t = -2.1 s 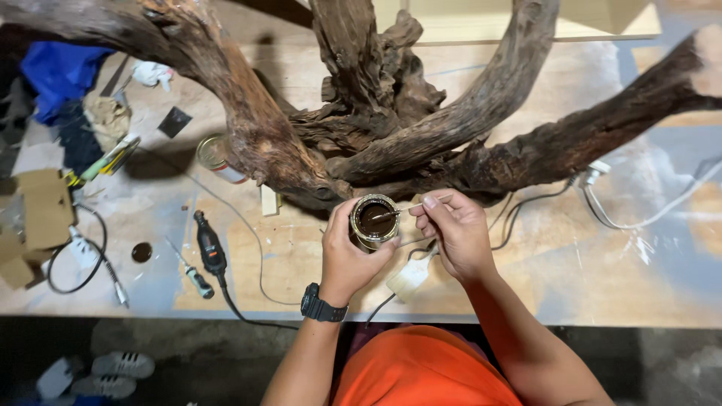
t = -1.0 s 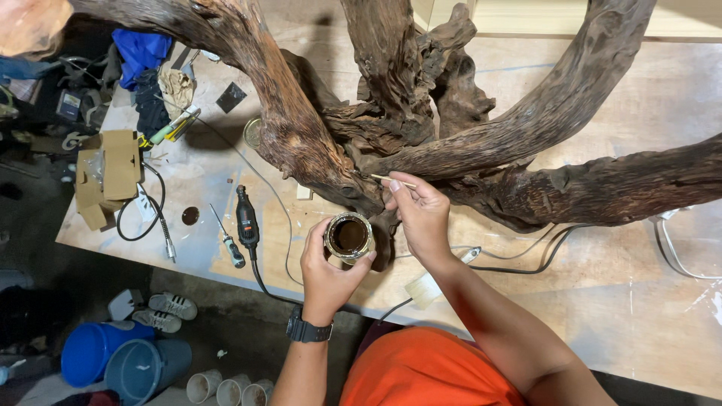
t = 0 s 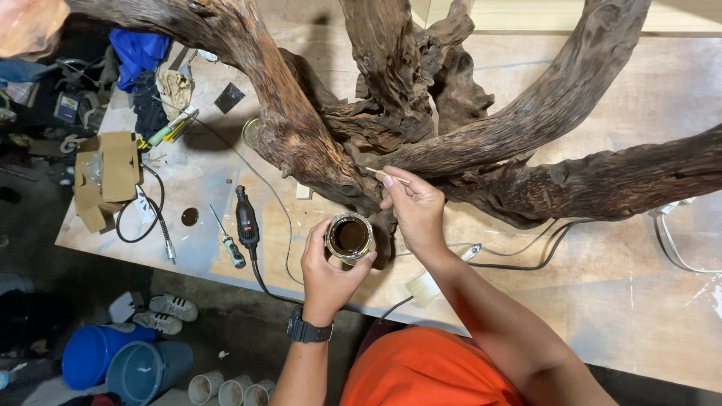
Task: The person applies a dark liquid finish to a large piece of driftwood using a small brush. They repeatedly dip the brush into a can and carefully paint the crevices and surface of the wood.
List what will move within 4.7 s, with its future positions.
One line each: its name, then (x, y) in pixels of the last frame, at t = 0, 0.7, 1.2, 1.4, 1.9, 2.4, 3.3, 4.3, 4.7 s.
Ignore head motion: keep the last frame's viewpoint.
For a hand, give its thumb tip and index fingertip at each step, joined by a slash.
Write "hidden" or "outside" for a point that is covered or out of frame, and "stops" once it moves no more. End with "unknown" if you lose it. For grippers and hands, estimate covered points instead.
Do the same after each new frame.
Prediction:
small open can of dark finish: (350, 238) (351, 237) (352, 238) (353, 238) (355, 239) (355, 239) (352, 233) (350, 228) (354, 223)
small thin brush: (381, 174) (383, 173) (384, 178) (385, 179) (390, 183) (395, 189) (360, 230) (360, 225) (375, 214)
left hand: (369, 254)/(334, 219) (370, 253)/(335, 218) (371, 254)/(336, 218) (371, 255)/(337, 219) (373, 256)/(340, 220) (375, 256)/(341, 219) (368, 248)/(341, 210) (368, 245)/(338, 206) (371, 243)/(340, 203)
right hand: (387, 178)/(386, 166) (390, 179)/(389, 167) (390, 182)/(388, 171) (391, 183)/(389, 171) (396, 187)/(393, 175) (399, 195)/(397, 183) (361, 227)/(349, 217) (364, 224)/(354, 224) (389, 210)/(380, 209)

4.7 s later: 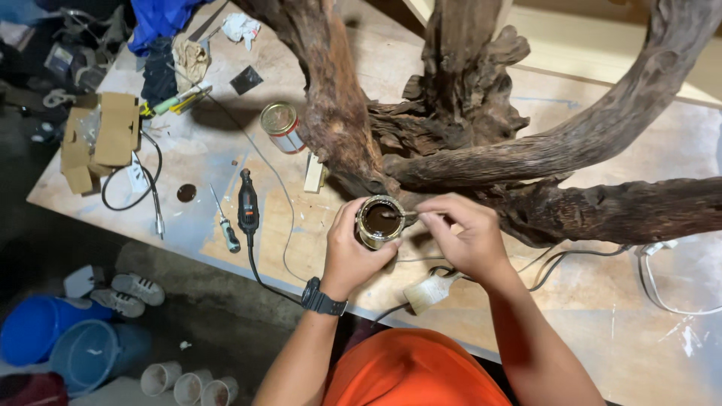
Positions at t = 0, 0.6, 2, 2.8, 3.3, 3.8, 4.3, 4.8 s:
small thin brush: (411, 213) (408, 161) (404, 159) (401, 163) (402, 160) (399, 167) (408, 175) (431, 207)
right hand: (424, 212)/(417, 209) (422, 173)/(423, 160) (416, 171)/(416, 158) (413, 174)/(414, 162) (412, 172)/(412, 158) (407, 181)/(407, 166) (418, 183)/(415, 171) (439, 204)/(433, 196)

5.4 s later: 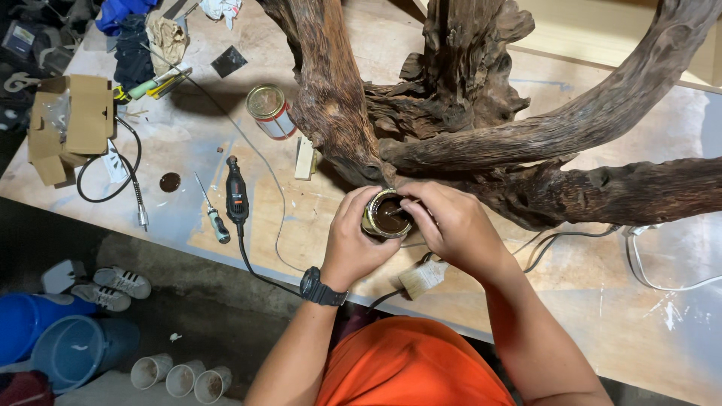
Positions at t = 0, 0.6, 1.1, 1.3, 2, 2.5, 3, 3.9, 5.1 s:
small open can of dark finish: (388, 215) (377, 204) (377, 196) (377, 192) (364, 201) (361, 202) (364, 203) stops
small thin brush: (404, 209) (408, 202) (436, 186) (443, 162) (402, 136) (400, 137) (401, 142) (398, 137) (387, 149)
left hand: (399, 233)/(382, 189) (392, 224)/(366, 182) (394, 216)/(365, 174) (396, 212)/(363, 170) (383, 219)/(350, 180) (381, 220)/(348, 181) (383, 221)/(351, 182) stops
right hand: (407, 203)/(398, 192) (417, 200)/(410, 201) (440, 191)/(432, 185) (465, 166)/(459, 157) (412, 145)/(413, 132) (413, 145)/(411, 133) (415, 151)/(414, 140) (407, 147)/(407, 132) (395, 163)/(390, 157)

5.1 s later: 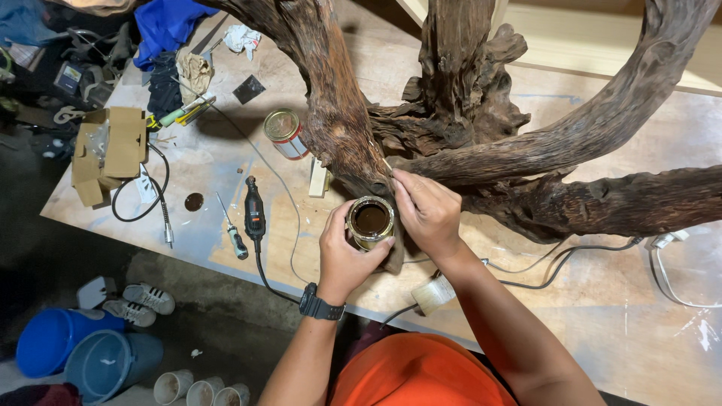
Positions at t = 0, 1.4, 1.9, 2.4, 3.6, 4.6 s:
small open can of dark finish: (370, 222) (420, 233) (425, 235) (412, 231) (377, 237) (380, 233)
small thin brush: (388, 166) (453, 216) (462, 217) (457, 218) (410, 172) (409, 175)
left hand: (389, 240)/(357, 201) (439, 248)/(408, 209) (446, 249)/(413, 212) (434, 247)/(396, 212) (398, 253)/(361, 219) (401, 248)/(365, 214)
right hand: (396, 179)/(391, 173) (452, 210)/(449, 192) (463, 214)/(452, 196) (463, 215)/(463, 208) (423, 183)/(418, 174) (425, 186)/(416, 180)

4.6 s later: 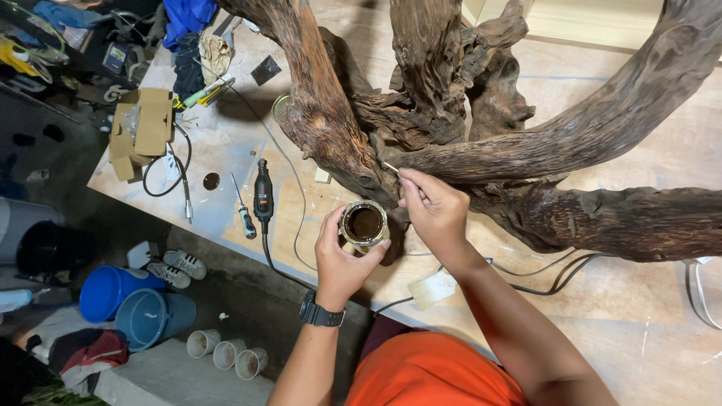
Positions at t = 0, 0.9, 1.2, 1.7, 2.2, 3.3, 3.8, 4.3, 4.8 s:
small thin brush: (391, 168) (400, 212) (385, 224) (381, 224) (392, 221) (389, 168) (393, 175) stops
right hand: (408, 181)/(398, 174) (417, 211)/(408, 210) (394, 225)/(387, 224) (394, 226)/(388, 223) (408, 220)/(404, 221) (402, 182)/(400, 178) (408, 187)/(405, 185) (405, 186)/(402, 184) (410, 188)/(408, 187)

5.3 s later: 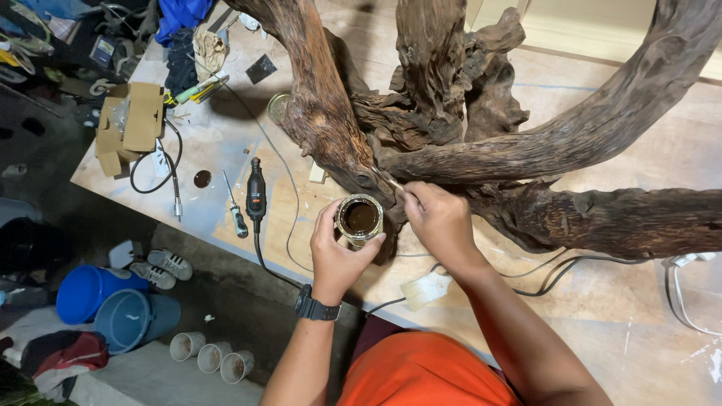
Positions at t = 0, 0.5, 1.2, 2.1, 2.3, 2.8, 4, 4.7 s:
small open can of dark finish: (360, 220) (359, 219) (355, 221) (352, 220) (353, 221) (357, 222) (376, 231) (374, 221)
small thin brush: (394, 183) (391, 171) (383, 166) (384, 162) (381, 159) (421, 174) (385, 228) (397, 218)
left hand: (380, 236)/(344, 200) (378, 236)/(342, 200) (375, 237)/(339, 200) (373, 237)/(337, 201) (372, 236)/(338, 201) (372, 241)/(342, 206) (390, 248)/(364, 209) (393, 240)/(363, 201)
right hand: (405, 195)/(400, 194) (407, 182)/(402, 180) (397, 176)/(392, 175) (399, 170)/(395, 168) (396, 169)/(392, 166) (437, 204)/(428, 190) (395, 222)/(387, 221) (412, 212)/(404, 213)

